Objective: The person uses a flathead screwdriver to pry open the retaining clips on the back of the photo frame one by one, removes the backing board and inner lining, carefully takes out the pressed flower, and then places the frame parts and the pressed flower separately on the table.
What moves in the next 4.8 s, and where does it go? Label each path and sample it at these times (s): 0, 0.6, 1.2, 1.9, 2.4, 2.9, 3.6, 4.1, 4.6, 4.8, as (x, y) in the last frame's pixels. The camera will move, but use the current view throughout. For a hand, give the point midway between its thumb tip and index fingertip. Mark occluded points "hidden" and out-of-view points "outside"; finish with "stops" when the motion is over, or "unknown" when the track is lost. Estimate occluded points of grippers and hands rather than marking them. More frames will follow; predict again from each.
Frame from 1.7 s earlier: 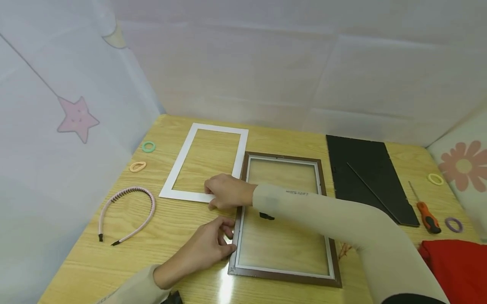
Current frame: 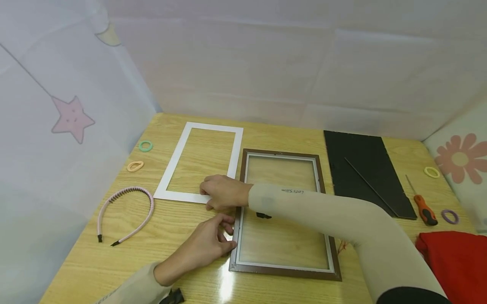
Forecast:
left hand: (229, 233) (229, 233) (231, 227) (232, 220) (232, 216) (233, 215) (232, 220) (232, 224) stops
right hand: (198, 203) (198, 198) (211, 189) (261, 184) (299, 184) (321, 200) (327, 223) (325, 232) stops

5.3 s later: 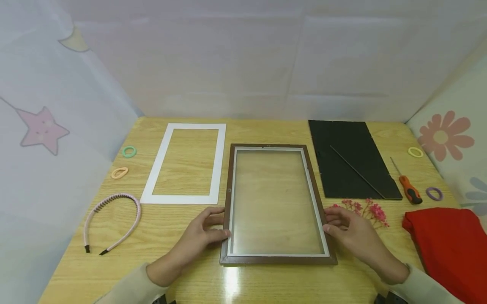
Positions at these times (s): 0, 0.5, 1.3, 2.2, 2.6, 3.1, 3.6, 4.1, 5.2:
right hand: (315, 218) (316, 217) (317, 216) (316, 231) (319, 231) (313, 236) (304, 243) (312, 230) (311, 202)

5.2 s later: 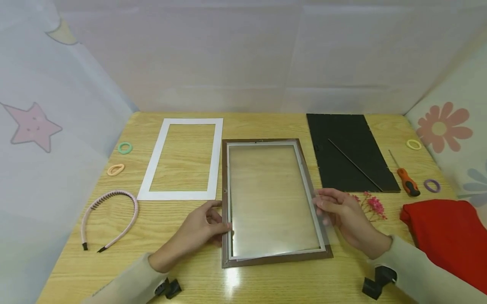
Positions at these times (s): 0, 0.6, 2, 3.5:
brown wooden photo frame: (269, 198) (267, 205) (270, 224) (271, 225)
clear plastic sheet: (273, 197) (277, 203) (303, 176) (332, 94)
left hand: (222, 214) (217, 223) (218, 244) (220, 197)
right hand: (310, 197) (307, 195) (338, 170) (323, 85)

